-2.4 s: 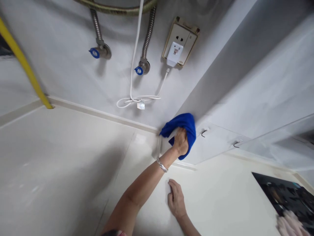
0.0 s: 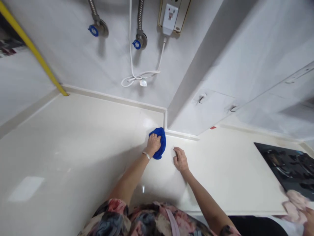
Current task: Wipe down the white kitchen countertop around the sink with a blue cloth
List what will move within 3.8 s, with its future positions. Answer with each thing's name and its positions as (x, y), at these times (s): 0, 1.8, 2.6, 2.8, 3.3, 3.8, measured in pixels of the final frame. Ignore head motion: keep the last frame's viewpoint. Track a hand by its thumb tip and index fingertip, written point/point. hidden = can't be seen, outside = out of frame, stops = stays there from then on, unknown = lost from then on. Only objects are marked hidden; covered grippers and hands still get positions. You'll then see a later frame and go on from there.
blue cloth: (158, 142) (160, 121) (102, 129) (68, 146) (78, 171) (159, 161)
left hand: (159, 140)/(161, 139) (161, 120)/(162, 120) (103, 127)/(102, 127) (68, 144)/(67, 146) (78, 168)/(77, 169) (160, 158)/(160, 157)

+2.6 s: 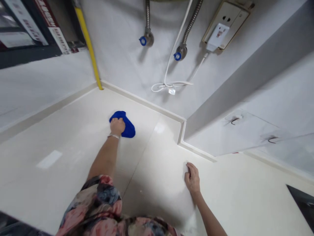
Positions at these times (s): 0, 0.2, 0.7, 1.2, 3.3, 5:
blue cloth: (123, 124) (93, 132) (96, 157) (169, 171) (95, 102) (41, 144)
left hand: (124, 122)/(123, 123) (94, 130)/(92, 132) (97, 155)/(95, 155) (170, 168)/(170, 167) (97, 99)/(97, 99) (37, 141)/(40, 143)

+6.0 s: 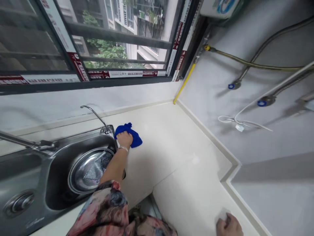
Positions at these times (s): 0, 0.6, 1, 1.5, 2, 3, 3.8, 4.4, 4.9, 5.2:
blue cloth: (128, 136) (145, 174) (147, 186) (133, 181) (142, 144) (195, 131) (211, 169) (189, 195) (164, 197) (144, 178)
left hand: (129, 134)/(125, 134) (146, 172)/(143, 170) (146, 187)/(144, 185) (133, 177)/(131, 178) (142, 143)/(137, 142) (197, 131)/(193, 129) (215, 168)/(212, 165) (192, 193)/(190, 189) (161, 194)/(159, 195) (144, 178)/(142, 179)

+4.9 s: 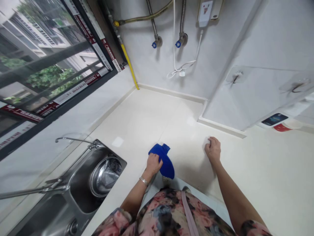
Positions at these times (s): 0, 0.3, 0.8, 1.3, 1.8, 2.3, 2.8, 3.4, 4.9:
blue cloth: (162, 159) (143, 158) (137, 137) (140, 121) (150, 108) (155, 110) (177, 136) (181, 161) (192, 141)
left hand: (160, 159)/(159, 160) (142, 157)/(141, 159) (137, 136)/(134, 138) (140, 120)/(137, 122) (150, 107)/(147, 108) (155, 110)/(153, 111) (178, 136)/(176, 135) (179, 160)/(176, 159) (190, 138)/(189, 143)

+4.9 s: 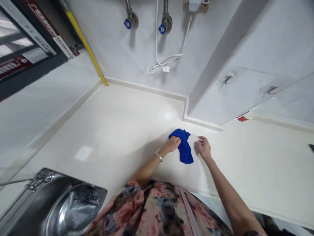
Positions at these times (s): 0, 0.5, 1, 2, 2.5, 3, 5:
blue cloth: (182, 144) (175, 142) (191, 156) (190, 143) (236, 182) (206, 139) (215, 149)
left hand: (180, 141)/(179, 146) (162, 141)/(163, 143) (122, 117)/(114, 113) (182, 153)/(184, 144) (142, 124)/(143, 122) (135, 128)/(137, 126) (135, 127)/(138, 125)
right hand: (199, 142)/(199, 137) (170, 145)/(170, 136) (189, 158)/(190, 150) (186, 145)/(188, 136) (234, 179)/(240, 174) (198, 134)/(206, 131) (207, 143)/(216, 140)

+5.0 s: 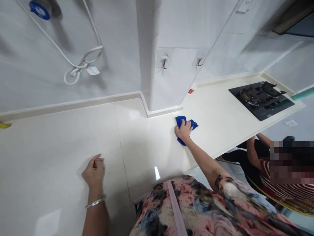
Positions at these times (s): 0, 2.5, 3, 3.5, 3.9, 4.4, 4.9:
blue cloth: (185, 128) (146, 168) (158, 163) (137, 138) (134, 161) (140, 155) (116, 142)
left hand: (98, 160)/(100, 155) (145, 166)/(145, 151) (153, 174)/(147, 157) (105, 146)/(108, 133) (122, 183)/(124, 179) (126, 157)/(121, 149) (131, 139)/(127, 133)
right hand: (177, 127)/(183, 120) (148, 167)/(151, 168) (170, 143)/(169, 136) (165, 120)/(159, 112) (162, 162)/(160, 160) (161, 142)/(162, 132) (180, 150)/(177, 142)

